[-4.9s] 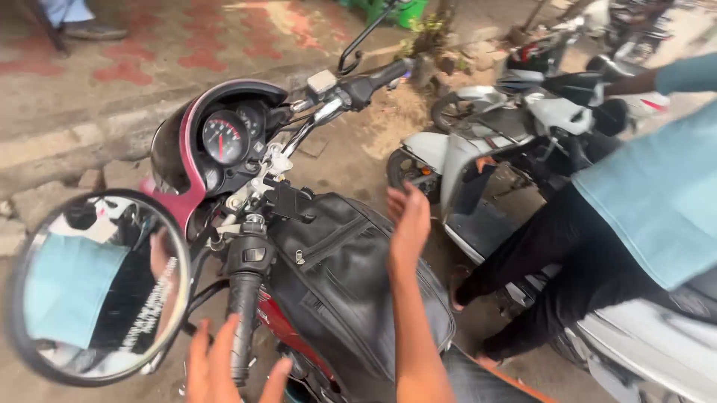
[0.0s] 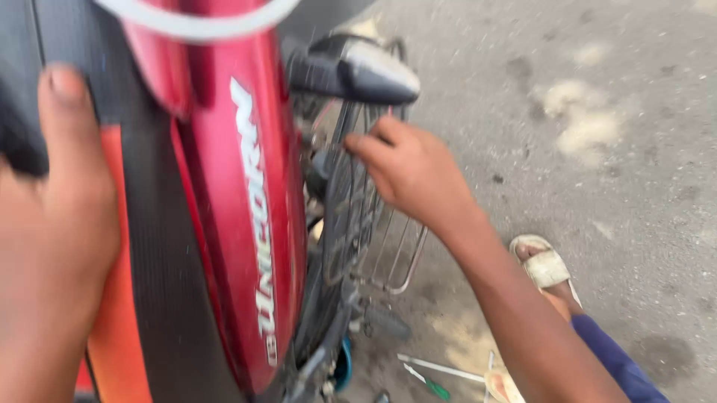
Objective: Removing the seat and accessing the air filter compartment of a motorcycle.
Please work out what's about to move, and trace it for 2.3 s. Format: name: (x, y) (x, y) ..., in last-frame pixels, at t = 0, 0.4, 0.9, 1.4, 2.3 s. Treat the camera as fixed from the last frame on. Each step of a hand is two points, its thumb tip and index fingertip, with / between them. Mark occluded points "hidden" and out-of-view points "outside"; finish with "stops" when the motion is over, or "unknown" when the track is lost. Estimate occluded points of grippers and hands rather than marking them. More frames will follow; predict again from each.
right hand: (357, 153)/(344, 139) (366, 165)/(352, 148) (371, 154)/(361, 139) (372, 157)/(361, 138) (362, 125)/(343, 159)

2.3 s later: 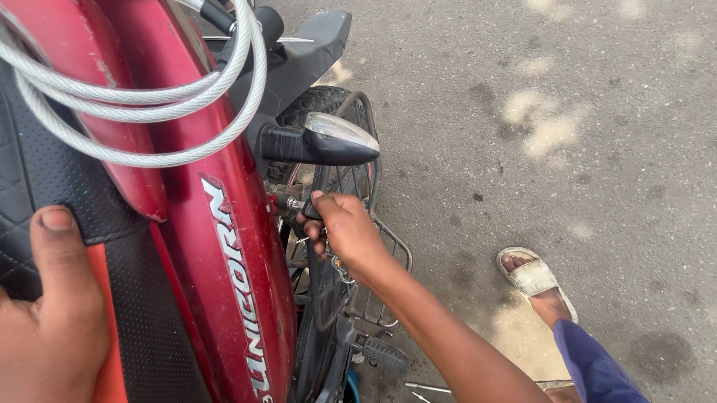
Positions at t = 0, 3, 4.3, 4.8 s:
black quilted motorcycle seat with red and orange trim: (90, 297) (161, 346) outside outside
left hand: (56, 245)/(57, 259) outside outside outside
right hand: (315, 195)/(302, 224) outside outside outside

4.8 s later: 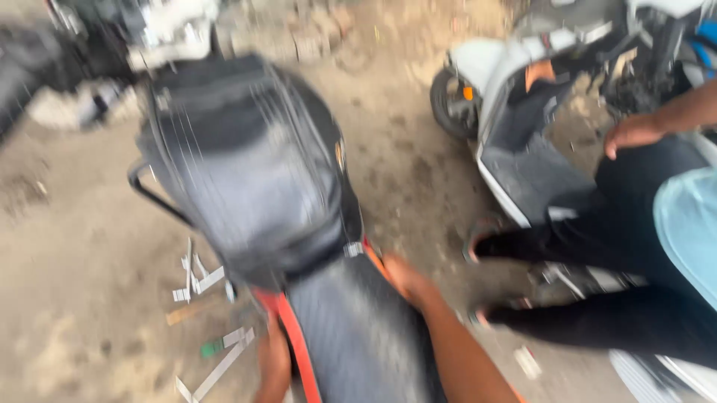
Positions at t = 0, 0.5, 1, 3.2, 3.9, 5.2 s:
black quilted motorcycle seat with red and orange trim: (364, 347) outside outside outside outside (402, 365)
left hand: (269, 309)/(281, 319) (257, 313)/(270, 316) (265, 301)/(272, 308) (405, 180)/(397, 182) (320, 239)/(315, 247) (277, 284)/(283, 299)
right hand: (389, 249)/(381, 258) (388, 275)/(390, 281) (424, 301)/(462, 269) (437, 154)/(435, 149) (401, 183)/(413, 147) (377, 210)/(383, 208)

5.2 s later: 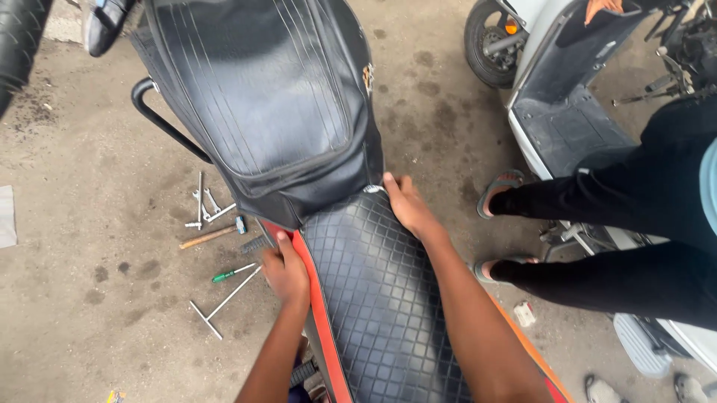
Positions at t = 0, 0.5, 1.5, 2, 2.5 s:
black quilted motorcycle seat with red and orange trim: (392, 330) (395, 306) (384, 265) (413, 301) (416, 308)
left hand: (282, 233)/(286, 250) (287, 235)/(300, 250) (292, 275)/(294, 285) (295, 306)/(292, 303) (293, 350)/(324, 354)
right hand: (389, 175)/(396, 178) (408, 180)/(401, 192) (432, 248)/(431, 238) (488, 281)/(491, 272) outside

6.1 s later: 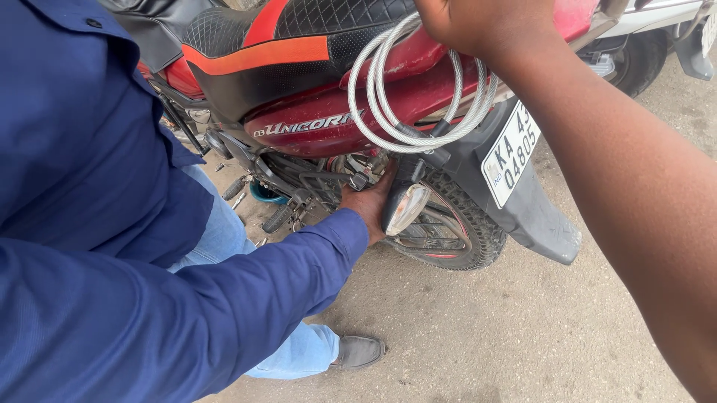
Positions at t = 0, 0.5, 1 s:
left hand: (368, 159)/(388, 169) (388, 172)/(399, 167) (392, 194)/(397, 170)

